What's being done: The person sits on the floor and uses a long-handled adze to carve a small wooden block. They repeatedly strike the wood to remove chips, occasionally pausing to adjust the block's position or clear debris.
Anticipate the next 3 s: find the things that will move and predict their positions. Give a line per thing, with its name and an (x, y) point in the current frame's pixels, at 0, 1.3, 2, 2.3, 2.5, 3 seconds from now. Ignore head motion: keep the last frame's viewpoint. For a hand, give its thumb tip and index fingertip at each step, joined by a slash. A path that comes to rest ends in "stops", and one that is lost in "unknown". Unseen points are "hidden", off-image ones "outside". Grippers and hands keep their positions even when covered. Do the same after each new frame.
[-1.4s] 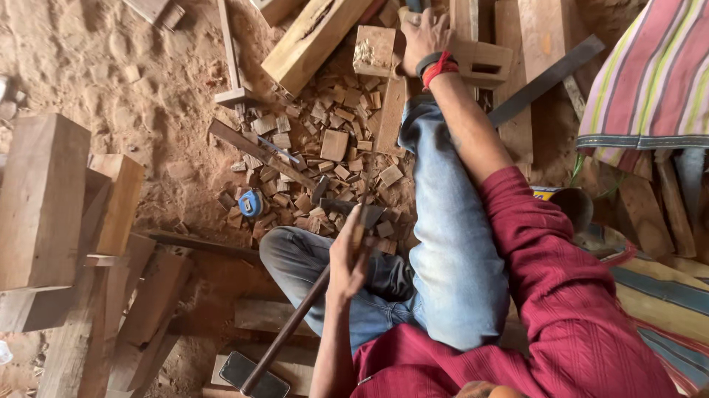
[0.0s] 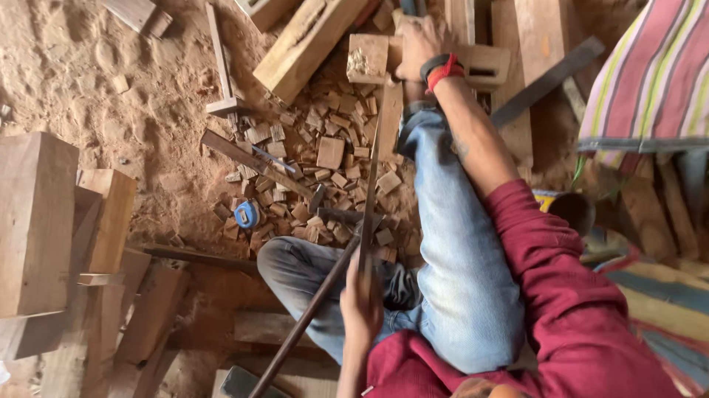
hand saw with wooden handle: (371, 193) (385, 170) (390, 68) (376, 160) (372, 190) (372, 179)
left hand: (376, 274)/(359, 248) (385, 216)/(379, 198) (391, 112)/(380, 79) (382, 221)/(370, 188) (372, 247)/(363, 219) (378, 235)/(364, 206)
right hand: (397, 76)/(401, 31) (401, 71)/(401, 28) (410, 45)/(404, 21) (400, 70)/(402, 33) stops

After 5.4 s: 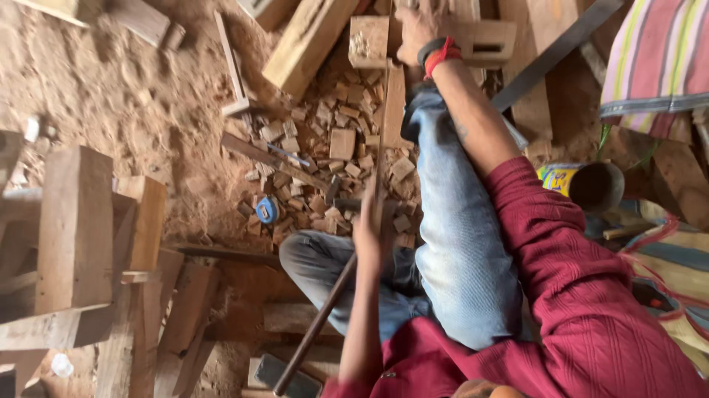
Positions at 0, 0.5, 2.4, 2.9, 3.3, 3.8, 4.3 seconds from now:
hand saw with wooden handle: (381, 149) (386, 165) (385, 129) (379, 205) (392, 55) (386, 186) (388, 51)
left hand: (389, 205)/(374, 175) (400, 235)/(382, 217) (392, 178)/(378, 150) (385, 284)/(371, 263) (397, 97)/(383, 64) (395, 255)/(379, 234) (394, 92)/(378, 55)

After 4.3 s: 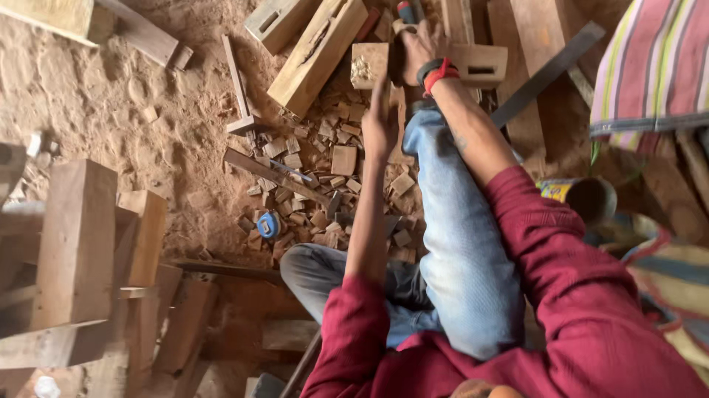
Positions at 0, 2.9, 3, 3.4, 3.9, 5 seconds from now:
hand saw with wooden handle: (389, 72) (393, 191) (393, 185) (387, 181) (383, 173) (388, 186)
short wooden block with mortise slot: (429, 65) hidden (430, 62) (431, 59) (435, 49) (435, 71)
left hand: (394, 111)/(380, 75) (407, 248)/(390, 228) (405, 260)/(389, 239) (395, 247)/(380, 226) (395, 248)/(377, 216) (397, 263)/(381, 235)

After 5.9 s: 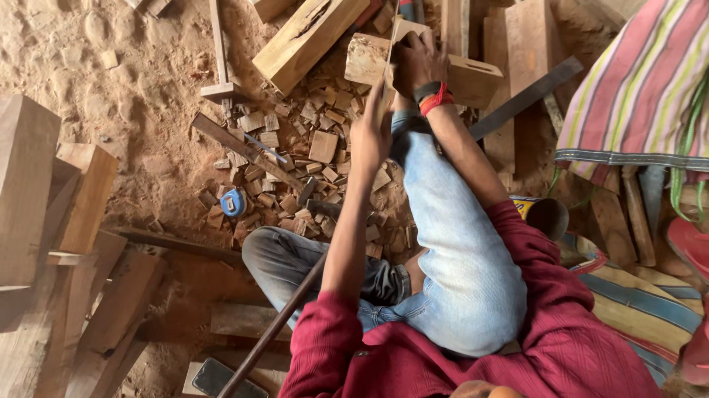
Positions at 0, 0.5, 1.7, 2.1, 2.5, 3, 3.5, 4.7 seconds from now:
hand saw with wooden handle: (388, 72) (386, 91) (384, 81) (361, 200) (382, 85) (379, 95) (364, 204) (362, 186)
left hand: (390, 114)/(377, 78) (386, 138)/(378, 96) (380, 121)/(372, 82) (362, 282)/(348, 254) (383, 124)/(372, 83) (381, 133)/(369, 91) (366, 267)/(356, 234) (368, 255)/(353, 224)
right hand: (399, 60)/(398, 55) (394, 61)/(392, 50) (399, 50)/(396, 46) (388, 60)/(389, 51) (401, 53)/(401, 47) (401, 49)/(402, 53) (389, 57)/(391, 51) (384, 59)/(386, 50)

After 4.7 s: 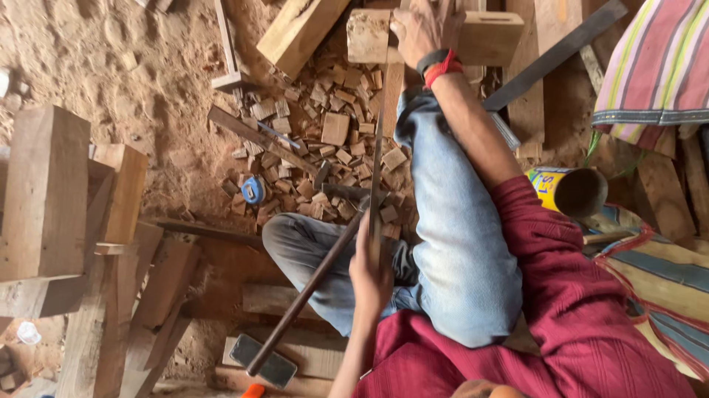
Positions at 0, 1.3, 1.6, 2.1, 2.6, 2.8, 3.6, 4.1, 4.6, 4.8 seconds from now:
hand saw with wooden handle: (377, 166) (377, 155) (382, 89) (378, 162) (373, 186) (380, 109) (387, 59) (380, 94) (369, 176) (376, 85)
short wooden block with mortise slot: (433, 38) hidden (432, 42) (434, 37) (435, 35) (434, 39) (432, 44) (429, 42) (427, 44) (423, 48)
left hand: (386, 236)/(369, 206) (381, 224)/(364, 196) (385, 136)/(371, 95) (378, 228)/(366, 197) (374, 245)/(360, 217) (379, 165)/(369, 125) (390, 102)/(375, 61) (380, 149)/(370, 120) (374, 249)/(359, 222) (385, 129)/(370, 97)

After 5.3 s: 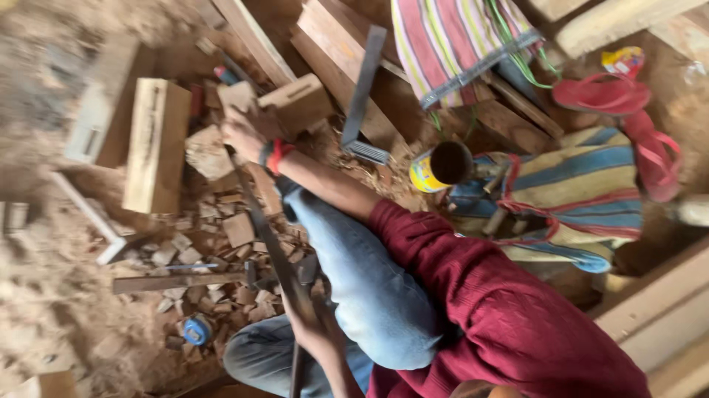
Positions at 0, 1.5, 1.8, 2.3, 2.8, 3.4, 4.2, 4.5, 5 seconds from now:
hand saw with wooden handle: (268, 238) (279, 210) (266, 189) (292, 244) (285, 220) (269, 201) (300, 264) (242, 139) (240, 230)
short wooden block with mortise slot: (259, 126) (273, 113) (273, 113) (274, 110) (274, 111) (274, 112) (273, 113) (274, 106) (280, 145)
left hand: (312, 292)/(281, 282) (319, 255)/(287, 236) (306, 233)/(274, 215) (333, 296)/(305, 281) (319, 263)/(289, 245) (307, 245)/(277, 226) (337, 320)/(313, 304) (262, 163)/(227, 139) (295, 269)/(254, 253)
right hand: (227, 133)/(228, 125) (244, 121)/(240, 110) (247, 117)/(241, 110) (239, 120)/(239, 110) (242, 118)/(239, 110) (238, 121)/(238, 113) (239, 123)/(242, 107) (251, 101)/(246, 99) (245, 94)/(246, 77)

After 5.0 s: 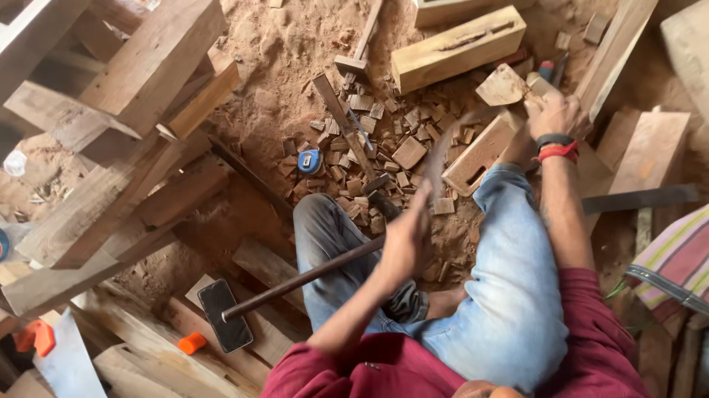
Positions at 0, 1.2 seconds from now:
hand saw with wooden handle: (436, 166) (502, 129)
short wooden block with mortise slot: (490, 153) (531, 139)
left hand: (418, 230)/(422, 189) (469, 177)/(481, 141)
right hand: (529, 101)/(546, 94) (521, 127)/(529, 113)

